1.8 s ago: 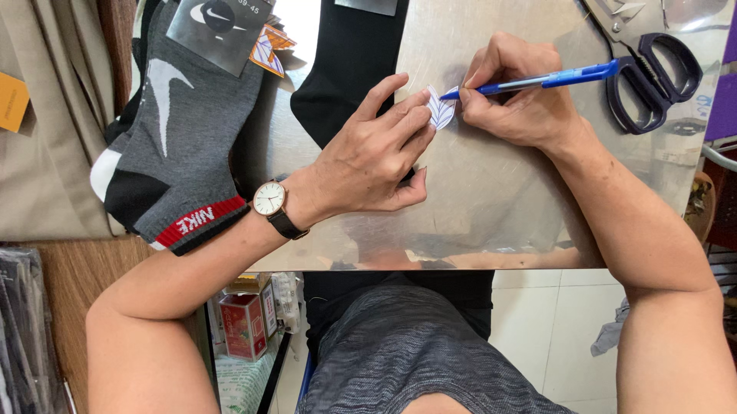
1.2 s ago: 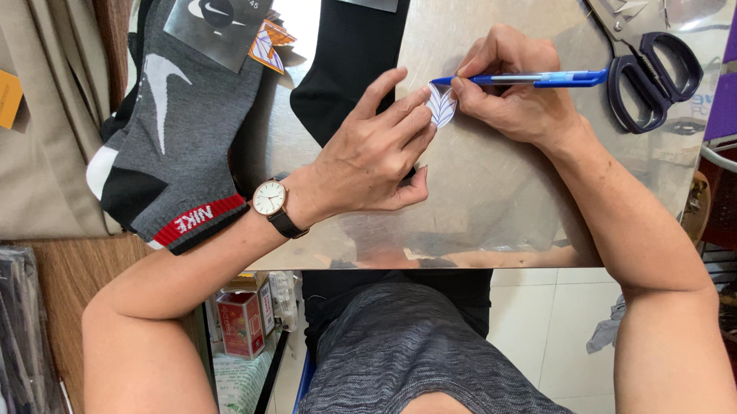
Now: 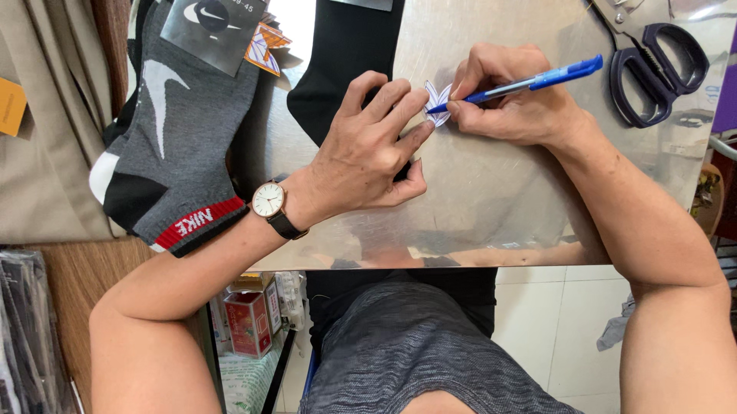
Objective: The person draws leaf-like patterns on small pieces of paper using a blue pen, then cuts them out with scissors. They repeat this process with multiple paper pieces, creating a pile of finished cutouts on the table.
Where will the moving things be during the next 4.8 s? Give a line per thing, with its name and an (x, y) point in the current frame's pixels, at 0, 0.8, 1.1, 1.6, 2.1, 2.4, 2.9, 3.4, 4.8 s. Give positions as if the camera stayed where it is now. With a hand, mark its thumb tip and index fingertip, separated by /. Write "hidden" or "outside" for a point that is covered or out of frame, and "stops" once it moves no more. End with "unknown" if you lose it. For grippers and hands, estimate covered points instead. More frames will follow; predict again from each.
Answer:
blue ballpoint pen: (516, 86) (524, 90) (530, 86) (533, 81) (520, 55) (485, 61) stops
white paper leaf cutout: (436, 103) (442, 103) (441, 101) (440, 103) (443, 107) (443, 117) (473, 287) (441, 28) hidden
black Nike sock pair: (346, 63) (346, 63) (346, 63) (346, 63) (346, 63) (346, 63) (347, 98) (350, 83) (217, 129)
left hand: (413, 163)/(425, 122) (404, 158)/(423, 115) (408, 163)/(428, 116) (410, 164)/(426, 115) (409, 155)/(426, 110) (402, 137)/(410, 93) (399, 98)/(388, 82) (381, 10)/(365, 11) (143, 269)/(130, 231)
right hand: (451, 110)/(468, 98) (463, 116)/(475, 107) (465, 112)/(477, 105) (462, 94)/(480, 88) (529, 18)/(515, 9) (471, 121)/(454, 102) (481, 307)/(479, 297) (476, 54)/(467, 53) unknown

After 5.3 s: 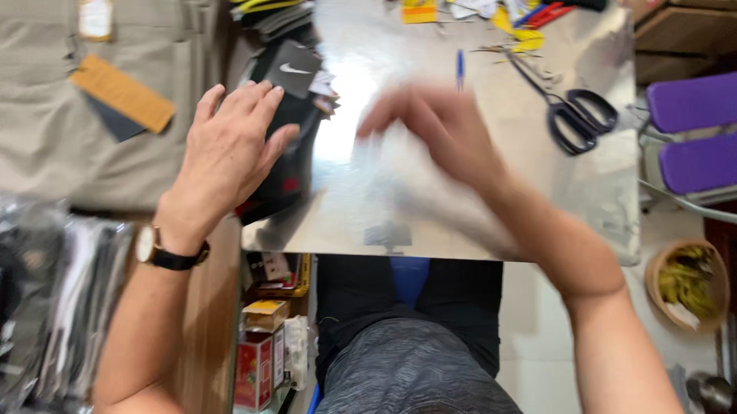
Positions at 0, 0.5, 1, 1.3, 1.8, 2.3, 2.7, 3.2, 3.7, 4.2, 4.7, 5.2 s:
blue ballpoint pen: (461, 78) (461, 78) (461, 78) (461, 78) (461, 78) (461, 78) (461, 78) (461, 78) (461, 78) (487, 80) (499, 38) (499, 38)
black Nike sock pair: (286, 121) (274, 110) (261, 121) stops
small yellow and grey card piece: (419, 10) (419, 10) (419, 10) (417, 5) (403, 27) (393, 66) (407, 40) (435, 60) (466, 30) (424, 75) (430, 68) (430, 69)
left hand: (288, 139)/(272, 99) (302, 142)/(287, 88) (494, 168)/(471, 169) (494, 168)/(472, 171) (479, 166)/(465, 172) (483, 170)/(470, 170) (483, 171)/(470, 170) (414, 56)/(398, 49) outside (416, 65)/(416, 63) (422, 64)/(418, 49) (424, 72)/(428, 53)
right hand: (404, 103)/(382, 129) outside (495, 12)/(493, 3) (426, 15)/(431, 2) (401, 62)/(411, 36) (402, 70)/(390, 53) (414, 48)/(399, 28) (442, 52)/(440, 39) (484, 26)/(485, 23) (463, 46)/(465, 41) (436, 81)/(435, 61) (439, 83)/(438, 57)

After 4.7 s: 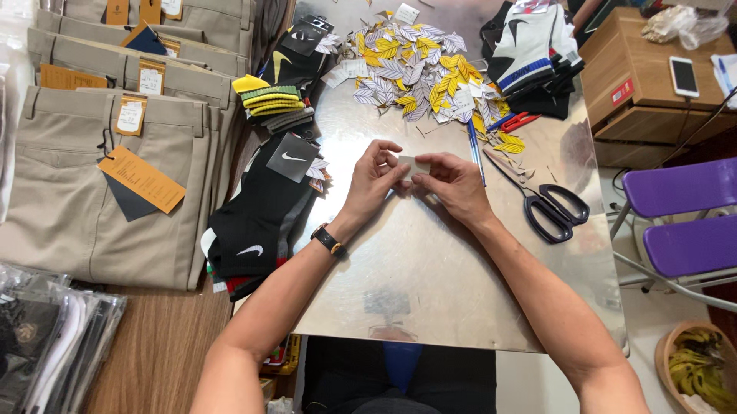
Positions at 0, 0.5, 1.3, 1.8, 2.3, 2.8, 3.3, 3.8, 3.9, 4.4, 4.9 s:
small yellow and grey card piece: (413, 167) (415, 168) (416, 170) (421, 177) (416, 179) (415, 185) (401, 160) (417, 179) (416, 176) (417, 173) (416, 168)
left hand: (405, 166)/(402, 153) (408, 172)/(411, 156) (413, 175)/(415, 164) (413, 175)/(417, 173) (414, 180)/(415, 175) (411, 178)/(413, 176) (393, 157)/(395, 160) (412, 177)/(410, 181) (411, 176)/(412, 179) stops
right hand: (418, 179)/(417, 163) (421, 181)/(419, 160) (423, 176)/(421, 166) (428, 169)/(424, 171) (423, 175)/(420, 173) (419, 177)/(417, 175) (423, 165)/(419, 169) (421, 163)/(419, 168) (421, 164)/(417, 167) (426, 167)/(420, 167) (452, 165)/(451, 156)

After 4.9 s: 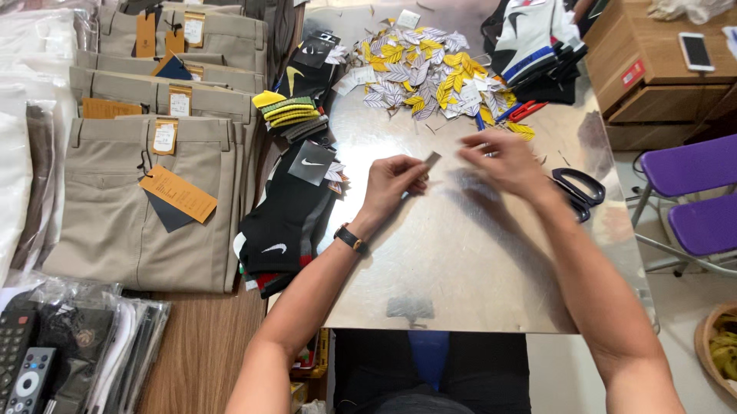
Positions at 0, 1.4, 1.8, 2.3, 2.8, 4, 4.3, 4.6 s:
small yellow and grey card piece: (431, 161) (437, 46) (431, 58) (431, 67) (432, 71) (445, 76) stops
dark-handled scissors: (558, 182) (458, 108) (448, 110) (448, 115) (449, 117) (456, 118) (458, 118) (465, 107)
left hand: (426, 166)/(428, 167) (432, 51)/(435, 43) (425, 55)/(429, 50) (422, 57)/(426, 57) (423, 61)/(427, 63) (438, 68)/(441, 74) (438, 70)/(441, 74) (439, 66)/(444, 66)
right hand: (464, 155)/(463, 147) (460, 123)/(439, 114) (440, 123)/(428, 112) (437, 127)/(430, 116) (441, 130)/(430, 119) (444, 126)/(441, 125) (441, 126)/(443, 127) (471, 113)/(443, 106)

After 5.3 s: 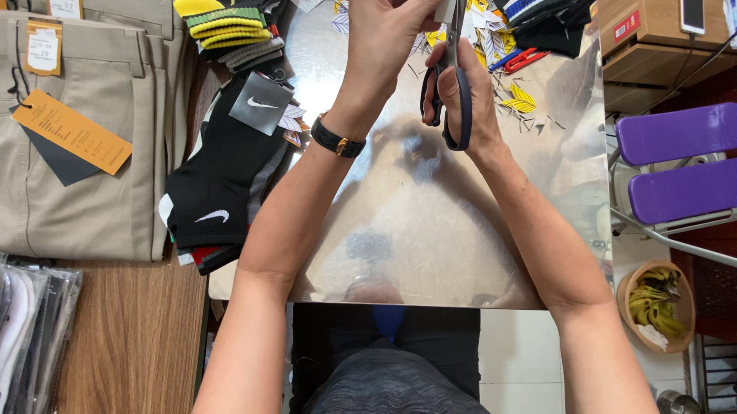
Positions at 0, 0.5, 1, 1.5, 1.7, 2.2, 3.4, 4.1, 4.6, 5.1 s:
small yellow and grey card piece: (444, 10) (442, 11) (443, 14) (423, 15) (412, 15) (394, 18) (426, 6) (431, 8) (432, 14) (434, 20)
left hand: outside/(442, 2) outside outside/(437, 6) outside/(413, 9) outside/(403, 12) outside/(396, 9) (411, 3)/outside (413, 7)/(414, 5) outside/(416, 8) (416, 2)/(420, 12)
right hand: (448, 76)/(429, 67) (453, 78)/(429, 65) (448, 82)/(431, 72) (444, 83)/(428, 78) (440, 88)/(430, 82) (437, 90)/(435, 90) (442, 89)/(425, 75) (443, 91)/(428, 82) (443, 89)/(428, 78) (454, 86)/(435, 82)

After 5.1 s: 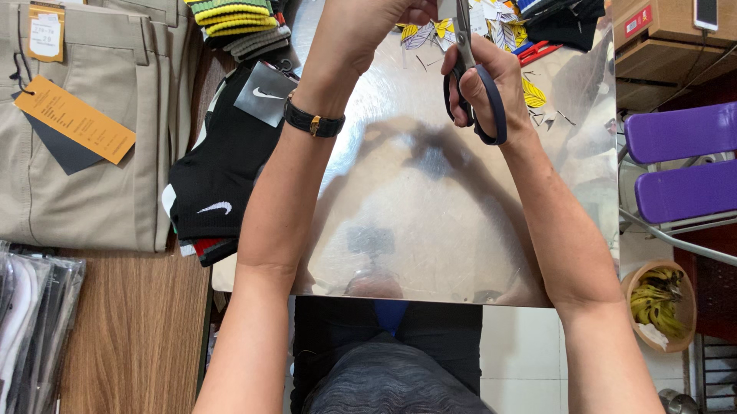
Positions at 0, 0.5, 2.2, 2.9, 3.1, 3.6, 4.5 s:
small yellow and grey card piece: (447, 8) (439, 13) (467, 17) (489, 14) hidden hidden hidden
dark-handled scissors: (468, 60) (474, 64) (511, 32) (538, 35) (511, 34) (481, 45) (485, 53)
left hand: outside/(433, 0) outside/(425, 10) (446, 5)/(446, 4) (473, 22)/(472, 23) outside outside outside/(439, 9)
right hand: (468, 77)/(447, 74) (470, 86)/(456, 77) (531, 14)/(493, 22) (513, 14)/(512, 18) (512, 39)/(479, 25) (475, 70)/(451, 51) (471, 69)/(461, 66)

